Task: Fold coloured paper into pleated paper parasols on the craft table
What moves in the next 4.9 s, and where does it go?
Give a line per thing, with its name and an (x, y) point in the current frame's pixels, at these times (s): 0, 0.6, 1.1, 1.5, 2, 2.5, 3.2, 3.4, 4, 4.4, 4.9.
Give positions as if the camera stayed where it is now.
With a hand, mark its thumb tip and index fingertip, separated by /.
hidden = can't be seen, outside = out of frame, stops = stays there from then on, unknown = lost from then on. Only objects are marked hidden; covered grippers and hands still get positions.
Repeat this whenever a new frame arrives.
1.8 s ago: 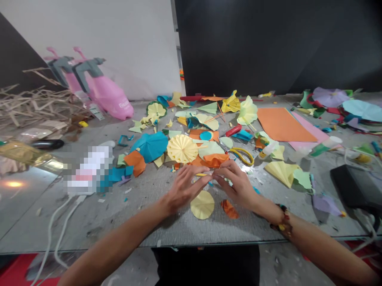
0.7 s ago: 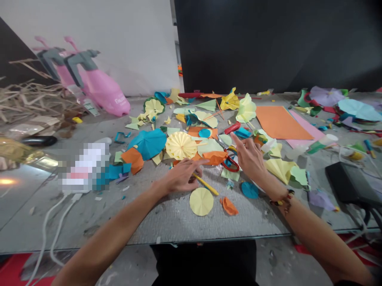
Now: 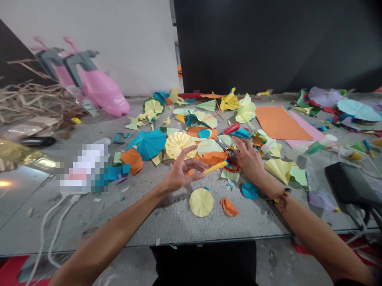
rolled yellow paper stick: (214, 168) (216, 165) (214, 166) (211, 162) (211, 162) (211, 162) (210, 161) (210, 161) (209, 160) (214, 166) (214, 166)
left hand: (204, 177)/(199, 147) (205, 175)/(198, 148) (202, 170)/(199, 152) (197, 168)/(199, 158) (194, 168)/(202, 161) (197, 167)/(201, 158) (197, 167)/(200, 158) (196, 166)/(200, 158) (196, 166)/(197, 156) (202, 170)/(198, 153) (201, 170)/(199, 154)
right hand: (238, 150)/(233, 138) (229, 165)/(227, 160) (224, 167)/(227, 166) (221, 162)/(224, 163) (219, 161)/(221, 166) (222, 161)/(224, 166) (221, 162)/(224, 162) (219, 163)/(222, 163) (222, 164)/(222, 158) (218, 171)/(214, 160) (217, 168)/(215, 163)

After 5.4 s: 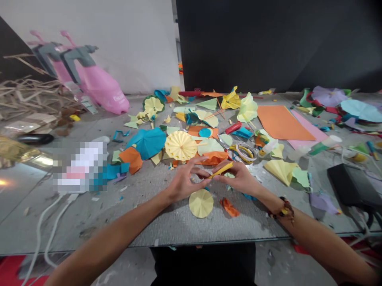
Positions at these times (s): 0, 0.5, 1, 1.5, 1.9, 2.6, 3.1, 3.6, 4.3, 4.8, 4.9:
rolled yellow paper stick: (222, 170) (222, 166) (222, 167) (223, 163) (223, 163) (223, 163) (223, 163) (222, 165) (227, 160) stops
left hand: (210, 181)/(208, 158) (208, 176)/(203, 154) (206, 171)/(200, 152) (206, 172)/(209, 169) (207, 173)/(210, 167) (207, 173)/(208, 172) (207, 174)/(203, 162) (213, 181)/(206, 163) (211, 176)/(208, 175) (210, 175)/(209, 174) (209, 174)/(208, 173)
right hand: (214, 177)/(211, 174) (214, 172)/(214, 169) (216, 173)/(213, 171) (218, 169)/(215, 166) (219, 168)/(216, 165) (218, 166)/(218, 163) (217, 166)/(218, 164) (217, 170)/(217, 165) (221, 163)/(226, 160) stops

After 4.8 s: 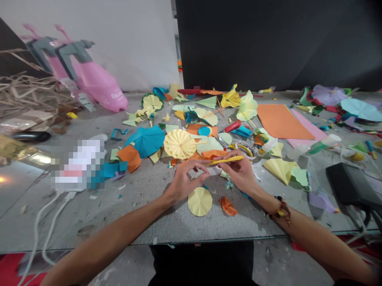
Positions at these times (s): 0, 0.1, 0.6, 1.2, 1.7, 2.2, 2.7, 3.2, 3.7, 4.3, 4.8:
rolled yellow paper stick: (227, 160) (226, 161) (225, 164) (215, 168) (218, 177) (217, 177) (219, 179) (217, 179) (216, 180) (219, 181) (215, 180)
left hand: (208, 174)/(207, 173) (207, 172)/(207, 172) (208, 171)/(206, 170) (205, 169)/(203, 168) (209, 175)/(209, 174) (211, 168)/(207, 168) (210, 166)/(207, 168) (209, 166)/(207, 167) (208, 166)/(206, 167) (211, 169)/(205, 163) (209, 170)/(205, 164)
right hand: (220, 164)/(225, 160) (219, 165)/(224, 161) (217, 168)/(223, 165) (216, 165)/(219, 165) (209, 170)/(209, 172) (209, 167)/(207, 170) (209, 166)/(206, 169) (208, 166)/(205, 168) (209, 167)/(206, 168) (210, 166)/(209, 169) (209, 168)/(208, 169)

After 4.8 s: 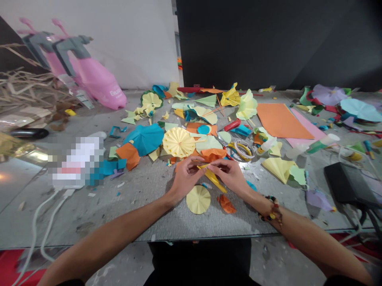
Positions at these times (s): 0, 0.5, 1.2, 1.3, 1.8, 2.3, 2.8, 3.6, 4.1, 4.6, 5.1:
rolled yellow paper stick: (214, 178) (213, 177) (209, 170) (210, 169) (209, 167) (208, 169) (209, 168) (209, 170) (210, 174) (211, 174) (210, 171)

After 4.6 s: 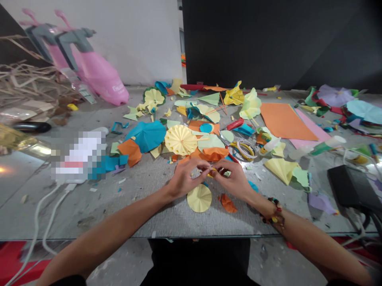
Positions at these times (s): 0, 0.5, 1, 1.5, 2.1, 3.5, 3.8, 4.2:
rolled yellow paper stick: (213, 172) (212, 170) (211, 168) (210, 169) (208, 170) (218, 172) (218, 175) (216, 160)
left hand: (208, 170)/(209, 167) (207, 169)/(209, 166) (206, 169)/(210, 167) (206, 169)/(209, 169) (197, 159)/(198, 160) (204, 169)/(207, 168) (203, 170)/(205, 170) (202, 163)/(203, 163)
right hand: (210, 171)/(210, 173) (211, 168)/(210, 170) (213, 168)/(210, 170) (212, 169)/(210, 171) (210, 168)/(209, 170) (214, 162)/(212, 159) (214, 162)/(215, 160) (232, 152)/(228, 152)

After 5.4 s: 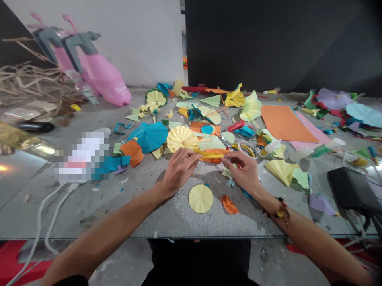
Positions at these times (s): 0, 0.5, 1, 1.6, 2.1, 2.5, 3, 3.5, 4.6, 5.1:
rolled yellow paper stick: (211, 156) (210, 159) (212, 164) (215, 172) (215, 173) (215, 171) stops
left hand: (197, 159)/(202, 157) (201, 161)/(203, 159) (203, 164)/(204, 163) (207, 171)/(208, 171) (206, 173)/(209, 172) (205, 170)/(209, 169) stops
right hand: (222, 159)/(223, 159) (221, 163)/(220, 163) (222, 162)/(220, 158) (215, 165)/(217, 163) (215, 166)/(221, 164) (215, 165)/(222, 164) (215, 170)/(211, 168) stops

